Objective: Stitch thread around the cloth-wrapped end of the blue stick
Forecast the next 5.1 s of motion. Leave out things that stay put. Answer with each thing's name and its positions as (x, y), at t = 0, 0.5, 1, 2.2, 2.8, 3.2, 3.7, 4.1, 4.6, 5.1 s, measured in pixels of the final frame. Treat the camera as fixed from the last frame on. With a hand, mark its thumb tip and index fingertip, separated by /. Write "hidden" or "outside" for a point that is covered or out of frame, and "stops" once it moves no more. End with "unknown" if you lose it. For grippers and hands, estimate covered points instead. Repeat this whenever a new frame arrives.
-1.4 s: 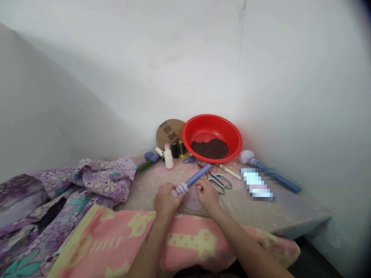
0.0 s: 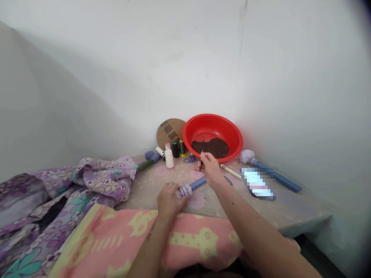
blue stick with floral cloth head: (193, 187) (193, 186) (186, 190) (186, 189) (193, 186) (192, 186) (185, 190) (192, 186) stops
sewing needle with thread: (202, 154) (205, 157) (185, 187) (185, 185) (199, 164) (198, 165) (184, 190) (192, 176) (197, 167) (205, 180)
right hand: (202, 154)/(201, 157) (208, 158)/(205, 159) (188, 188)/(185, 188) (188, 188)/(185, 186) (203, 164)/(202, 166) (204, 166)/(206, 169) (186, 191)/(186, 193) (194, 177)/(193, 180) (199, 170)/(198, 173) (206, 181)/(208, 186)

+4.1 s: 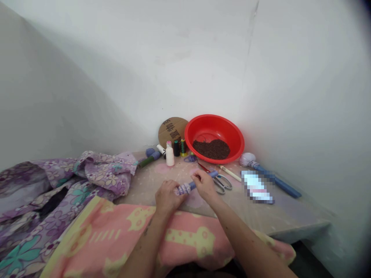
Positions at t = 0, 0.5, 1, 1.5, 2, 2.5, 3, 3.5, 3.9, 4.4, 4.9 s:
blue stick with floral cloth head: (192, 185) (193, 186) (192, 184) (195, 177) (192, 179) stops
sewing needle with thread: (192, 175) (198, 166) (205, 180) (203, 176) (189, 187) (187, 189) stops
right hand: (194, 176)/(193, 179) (200, 170)/(199, 172) (207, 181)/(208, 186) (204, 176)/(204, 179) (191, 189)/(187, 190) (190, 192)/(185, 188) (189, 192)/(184, 189) (188, 193)/(184, 189) (187, 194)/(183, 189) (187, 193)/(182, 191) (186, 191)/(184, 195)

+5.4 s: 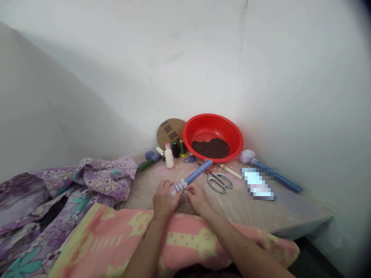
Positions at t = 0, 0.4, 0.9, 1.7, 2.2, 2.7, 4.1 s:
sewing needle with thread: (184, 191) (184, 189) (191, 194) (188, 218) (183, 182) (180, 180) (185, 185)
left hand: (179, 191)/(174, 185) (179, 191)/(176, 186) (178, 186)/(175, 187) (182, 189)/(174, 185) (181, 189)/(171, 180) (181, 192)/(173, 177) (183, 192)/(175, 178)
right hand: (186, 191)/(185, 192) (185, 190)/(185, 189) (194, 196)/(192, 192) (194, 234)/(193, 228) (186, 184)/(184, 184) (183, 186)/(181, 185) (187, 187)/(185, 187)

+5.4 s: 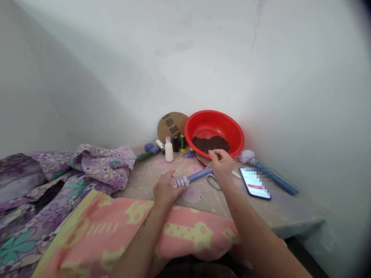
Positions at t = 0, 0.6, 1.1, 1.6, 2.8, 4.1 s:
sewing needle with thread: (209, 152) (185, 179) (193, 163) (183, 179) (189, 175) (195, 162)
right hand: (212, 153)/(210, 154) (186, 181)/(185, 179) (194, 166)/(193, 167) (186, 182)/(183, 179) (191, 176)/(190, 175) (196, 164)/(196, 167)

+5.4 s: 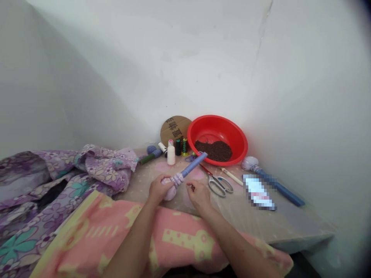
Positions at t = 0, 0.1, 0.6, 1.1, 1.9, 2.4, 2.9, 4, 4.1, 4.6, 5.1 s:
blue stick with floral cloth head: (184, 174) (181, 171) (184, 170) (186, 174) (187, 173) (192, 175) stops
sewing needle with thread: (187, 185) (186, 184) (185, 184) (182, 182) (194, 180) (190, 182) (189, 182) (208, 189) (206, 196) (204, 194) (202, 198)
left hand: (172, 182)/(171, 178) (171, 181)/(170, 178) (171, 181)/(171, 179) (173, 184)/(172, 181) (174, 184)/(173, 182) (180, 183)/(182, 178) (183, 182)/(183, 185) (181, 179)/(181, 184) stops
right hand: (190, 186)/(187, 185) (190, 186)/(186, 185) (188, 187)/(184, 186) (183, 185)/(180, 185) (196, 182)/(194, 180) (191, 184)/(190, 186) (191, 183)/(190, 186) (212, 189)/(209, 190) (211, 197)/(206, 198) (209, 194)/(206, 196) (205, 199)/(203, 200)

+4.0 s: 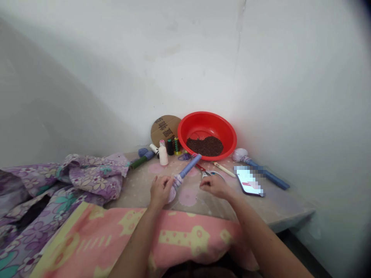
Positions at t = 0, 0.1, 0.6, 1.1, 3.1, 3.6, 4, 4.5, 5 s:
blue stick with floral cloth head: (182, 175) (182, 175) (182, 175) (181, 175) (193, 173) (193, 173) (193, 173) (190, 176) (187, 174)
sewing needle with thread: (201, 185) (199, 192) (198, 191) (196, 195) (187, 179) (185, 180) (185, 180) (187, 181) (185, 177)
left hand: (173, 179)/(174, 184) (173, 179)/(174, 184) (173, 179)/(174, 184) (173, 179)/(174, 184) (185, 173)/(189, 182) (308, 244)/(306, 237) (208, 175)/(202, 162) (183, 194)/(180, 181) (175, 194)/(176, 178)
right hand: (204, 184)/(201, 186) (204, 193)/(199, 194) (202, 190)/(199, 193) (199, 195)/(196, 197) (184, 180)/(180, 175) (185, 183)/(181, 176) unknown

